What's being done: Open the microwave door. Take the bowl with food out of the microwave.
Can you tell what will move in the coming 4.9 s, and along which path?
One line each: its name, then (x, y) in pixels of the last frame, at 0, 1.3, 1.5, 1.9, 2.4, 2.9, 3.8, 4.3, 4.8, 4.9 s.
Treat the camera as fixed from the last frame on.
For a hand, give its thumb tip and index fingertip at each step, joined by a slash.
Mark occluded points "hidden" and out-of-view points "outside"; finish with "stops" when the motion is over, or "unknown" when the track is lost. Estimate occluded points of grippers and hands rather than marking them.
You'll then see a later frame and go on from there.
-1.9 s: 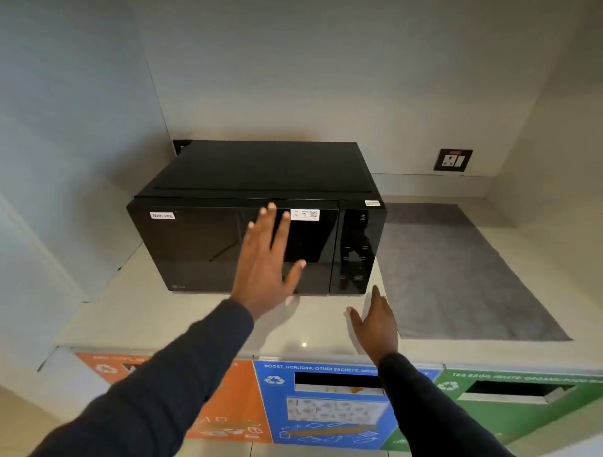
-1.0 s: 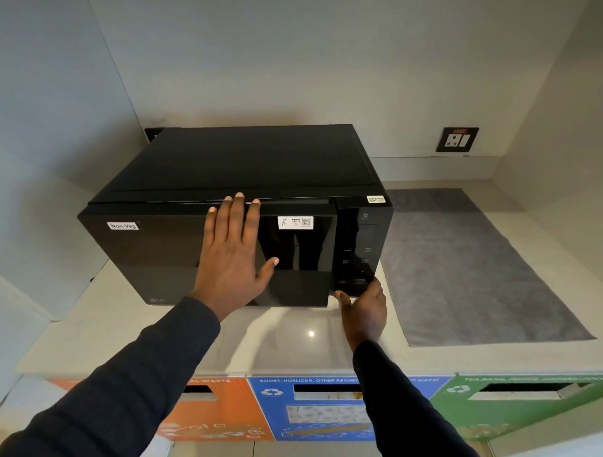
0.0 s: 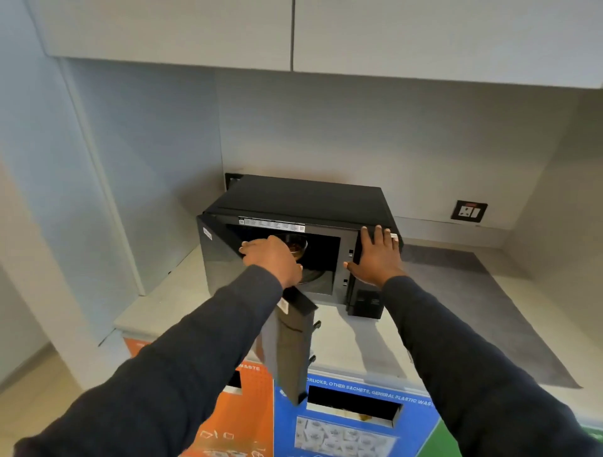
black microwave door: (253, 302) (153, 309) (138, 310) (161, 295) stops
small glass bowl of orange food: (295, 248) (295, 248) (295, 248) (295, 248) (295, 248) (295, 248) (290, 254) (298, 276) (351, 300) (374, 310)
right hand: (346, 261)/(366, 225) (348, 272)/(368, 230) (348, 271)/(368, 230) (330, 294)/(353, 267) (304, 299)/(322, 286) (301, 255)/(303, 253) (304, 247)/(298, 246) (305, 282)/(309, 269) (365, 313)/(376, 295) (386, 323)/(402, 302)

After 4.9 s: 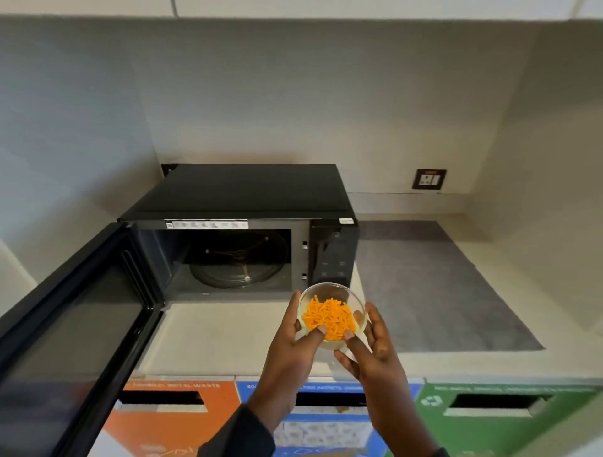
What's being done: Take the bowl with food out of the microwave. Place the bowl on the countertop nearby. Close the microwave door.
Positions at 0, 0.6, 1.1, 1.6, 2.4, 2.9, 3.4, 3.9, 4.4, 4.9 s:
black microwave door: (68, 344) (68, 344) (68, 344) (68, 344) (68, 344) (68, 344) (90, 373) (184, 337) (221, 280) (224, 272)
small glass bowl of orange food: (332, 315) (420, 317) (429, 278) (425, 268) stops
left hand: (324, 326)/(302, 288) (410, 325)/(396, 290) (420, 283)/(410, 264) (417, 268)/(406, 256) (398, 318)/(401, 319) (220, 250)/(206, 250) (96, 319)/(65, 274) (220, 288)/(189, 278) (254, 244)/(242, 216) (254, 232)/(245, 210)
right hand: (345, 330)/(362, 301) (434, 331)/(454, 310) (438, 287)/(452, 274) (433, 274)/(450, 266) (407, 295)/(406, 292) (304, 242)/(318, 213) (295, 260)/(317, 222) (298, 256)/(318, 222) (286, 250)/(318, 226) (302, 234)/(320, 220)

